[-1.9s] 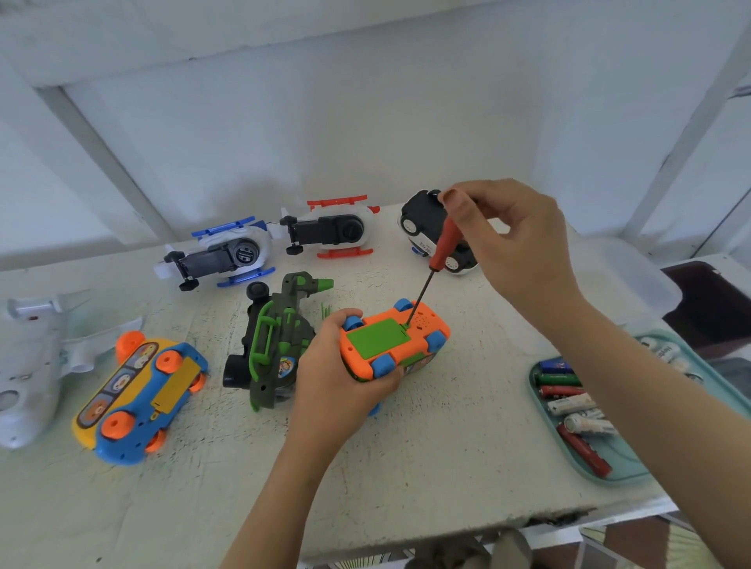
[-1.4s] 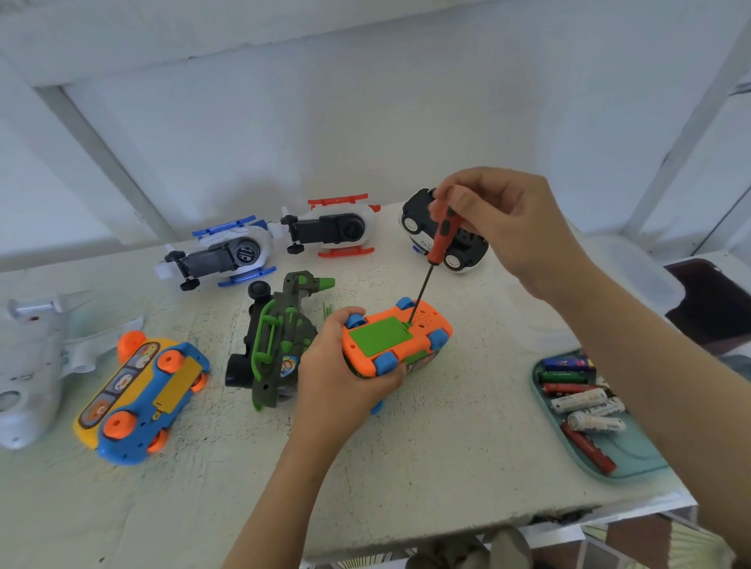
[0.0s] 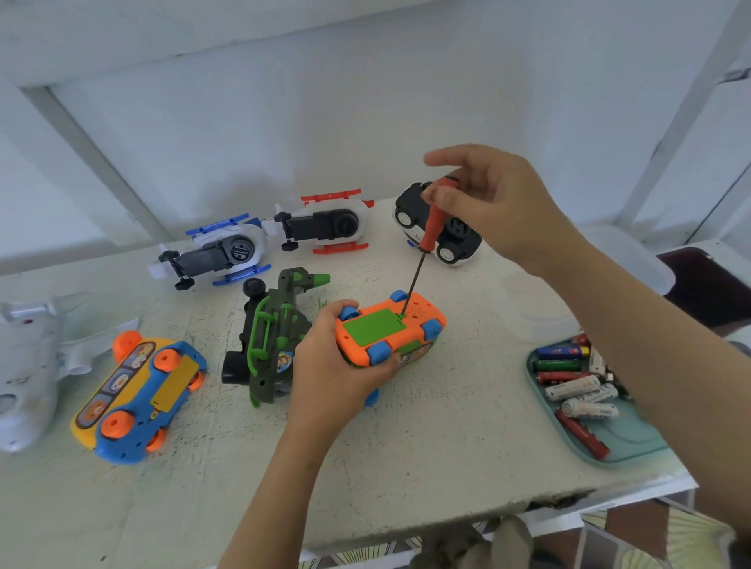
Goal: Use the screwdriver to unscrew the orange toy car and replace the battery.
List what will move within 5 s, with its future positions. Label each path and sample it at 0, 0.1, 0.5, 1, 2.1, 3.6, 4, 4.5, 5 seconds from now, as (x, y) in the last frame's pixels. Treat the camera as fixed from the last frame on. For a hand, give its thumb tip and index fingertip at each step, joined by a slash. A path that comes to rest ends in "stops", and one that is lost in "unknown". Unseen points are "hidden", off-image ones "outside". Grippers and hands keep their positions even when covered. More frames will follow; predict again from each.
right hand: (435, 191)/(422, 165) (441, 197)/(420, 178) (425, 183)/(411, 168) (403, 180)/(408, 179) (433, 164)/(420, 190) (433, 177)/(406, 177) (422, 179)/(405, 167) (409, 184)/(394, 174) (416, 173)/(413, 185)

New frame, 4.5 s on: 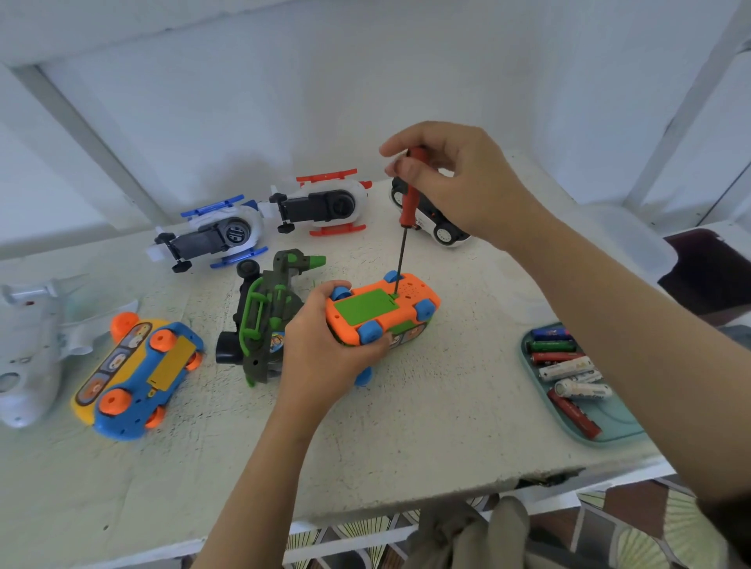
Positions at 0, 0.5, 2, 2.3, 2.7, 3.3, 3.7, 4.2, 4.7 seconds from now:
orange toy car: (383, 311) (382, 311) (390, 328) (394, 311) (392, 310) stops
red-handled screwdriver: (407, 219) (414, 217) (442, 233) (442, 229) (448, 234) (460, 237) (463, 238) (462, 239) (457, 237)
green battery cover: (366, 307) (365, 306) (372, 322) (381, 313) (379, 310) stops
left hand: (385, 337)/(351, 287) (385, 337)/(352, 289) (400, 355)/(360, 299) (403, 339)/(369, 292) (401, 339)/(364, 288) (398, 334)/(360, 285) (397, 333)/(358, 283) (400, 335)/(362, 286) (399, 335)/(363, 287)
right hand: (400, 160)/(385, 149) (407, 147)/(404, 160) (460, 173)/(442, 171) (441, 184)/(439, 158) (458, 201)/(458, 169) (475, 211)/(478, 178) (482, 212)/(486, 186) (479, 213)/(482, 187) (469, 213)/(469, 187)

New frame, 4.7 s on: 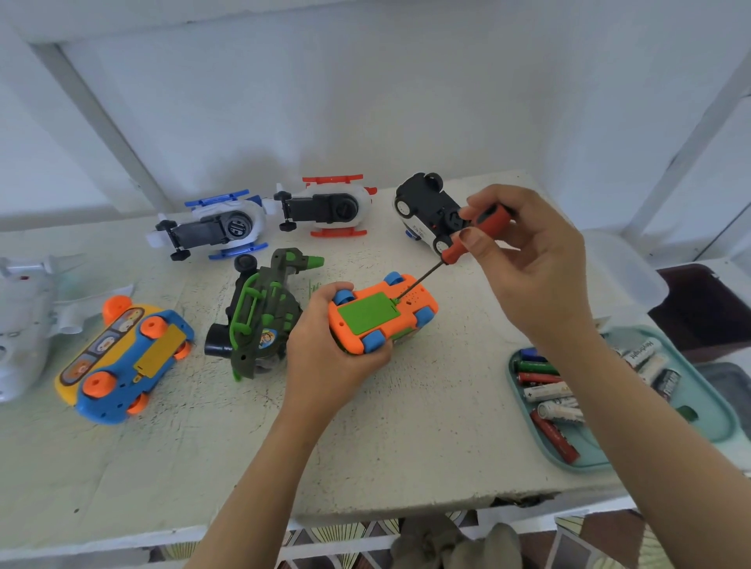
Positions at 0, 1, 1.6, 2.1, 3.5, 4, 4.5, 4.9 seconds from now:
orange toy car: (383, 313) (381, 313) (382, 314) (383, 314) (395, 318) (385, 306) (373, 298) (369, 299)
red-handled screwdriver: (453, 252) (434, 239) (436, 242) (444, 245) (456, 273) (441, 290) (449, 312) (449, 337)
left hand: (388, 343)/(357, 293) (388, 345)/(355, 291) (390, 345)/(354, 291) (390, 345)/(353, 290) (383, 292)/(354, 265) (409, 363)/(383, 286) (392, 320)/(367, 264) (384, 321)/(366, 258)
right hand: (467, 230)/(469, 205) (440, 190)/(436, 168) (452, 197)/(444, 162) (449, 212)/(450, 185) (421, 328)/(440, 305) (404, 304)/(419, 324) (466, 317)/(451, 336) (467, 335)/(453, 360)

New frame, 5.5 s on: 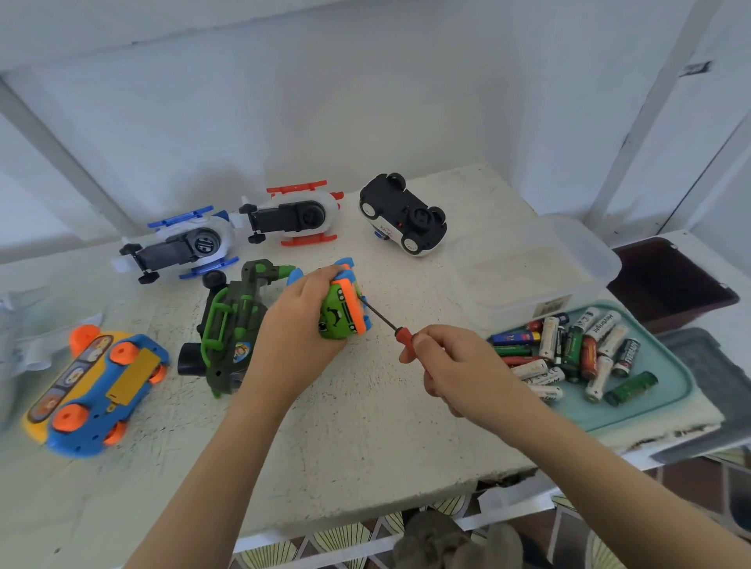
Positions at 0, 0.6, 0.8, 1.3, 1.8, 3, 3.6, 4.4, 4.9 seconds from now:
orange toy car: (340, 303) (339, 303) (339, 302) (343, 301) (343, 302) (338, 295) (358, 268) (445, 209) (476, 214)
red-handled screwdriver: (404, 336) (399, 338) (397, 337) (386, 337) (387, 339) (401, 324) (453, 218) (544, 246) (562, 262)
red and black battery: hidden hidden hidden hidden hidden hidden (385, 262) (473, 202) (498, 204)
green battery: hidden hidden hidden hidden hidden hidden (380, 250) (464, 188) (488, 192)
left hand: (359, 319)/(342, 261) (357, 322)/(340, 267) (360, 324)/(341, 270) (356, 326)/(340, 270) (358, 327)/(341, 272) (341, 326)/(317, 268) (360, 299)/(324, 233) (455, 248)/(406, 190) (485, 249)/(440, 203)
right hand: (416, 331)/(403, 359) (412, 337)/(398, 366) (411, 334)/(398, 364) (395, 335)/(387, 367) (398, 339)/(385, 367) (405, 318)/(393, 348) (453, 230)/(438, 245) (545, 249)/(539, 270) (558, 263)/(575, 292)

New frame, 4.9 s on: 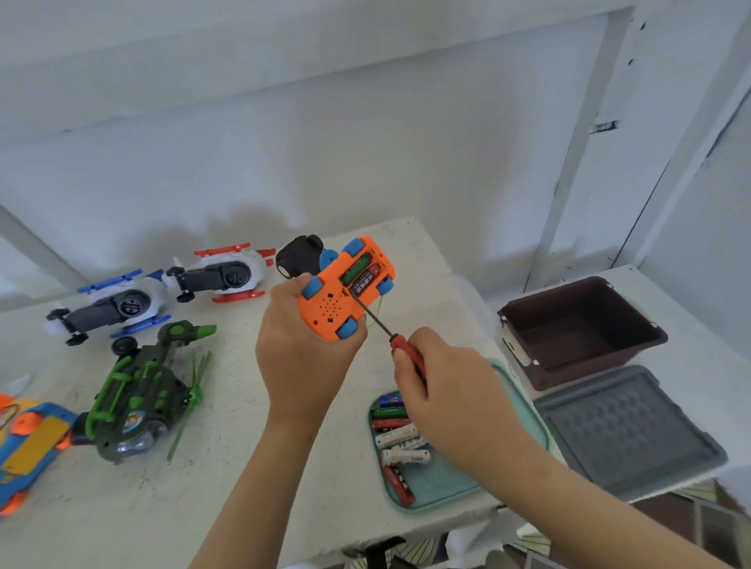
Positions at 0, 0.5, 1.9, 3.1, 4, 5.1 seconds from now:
orange toy car: (345, 289) (356, 301) (360, 294) (367, 298) (377, 294) (385, 299)
red-handled screwdriver: (398, 341) (449, 331) (468, 316) (460, 315) (468, 306) (474, 314)
red and black battery: (365, 279) (379, 292) (382, 290) (388, 294) (398, 290) (406, 299)
green battery: (356, 269) (365, 281) (374, 276) (379, 280) (389, 276) (400, 286)
left hand: (359, 319)/(306, 282) (366, 331)/(319, 299) (363, 326)/(326, 284) (368, 328)/(336, 286) (376, 328)/(347, 282) (384, 335)/(360, 290)
right hand: (391, 343)/(412, 368) (453, 330)/(451, 355) (473, 312)/(473, 341) (461, 311)/(464, 345) (470, 295)/(471, 333) (476, 308)/(491, 342)

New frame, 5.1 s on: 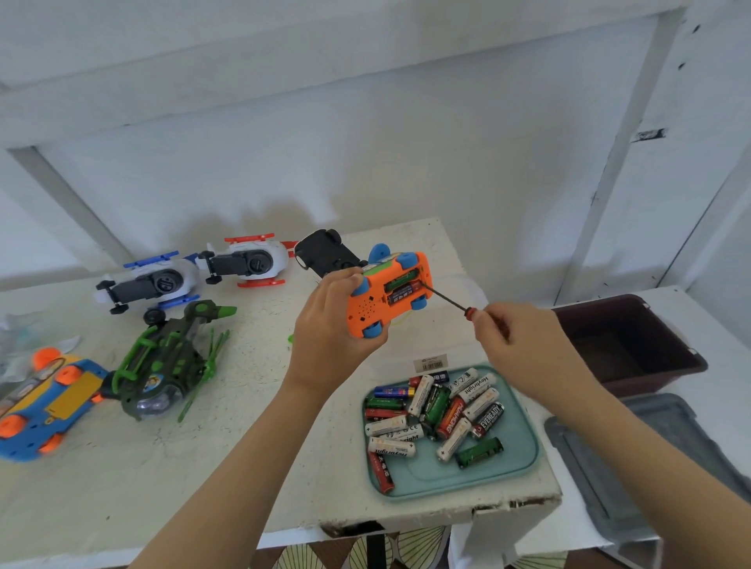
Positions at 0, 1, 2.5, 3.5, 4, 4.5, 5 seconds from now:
orange toy car: (386, 292) (384, 294) (371, 274) (373, 285) (376, 282) (363, 283) (250, 348)
red-handled screwdriver: (472, 313) (482, 311) (432, 307) (406, 328) (418, 351) (398, 372) (345, 421)
red and black battery: (404, 292) (402, 298) hidden (456, 314) stops
green battery: (401, 280) (400, 289) (384, 257) (378, 271) (389, 285) (390, 333) (390, 333)
left hand: (384, 327)/(361, 280) (374, 325)/(367, 287) (382, 301)/(339, 257) (372, 313)/(351, 270) (367, 313)/(364, 275) (361, 308)/(332, 267) (279, 366)/(213, 364)
right hand: (474, 307)/(487, 343) (483, 305)/(496, 337) (431, 302)/(444, 331) (401, 324)/(409, 355) (416, 346)/(421, 380) (398, 368)/(397, 401) (328, 411)/(360, 424)

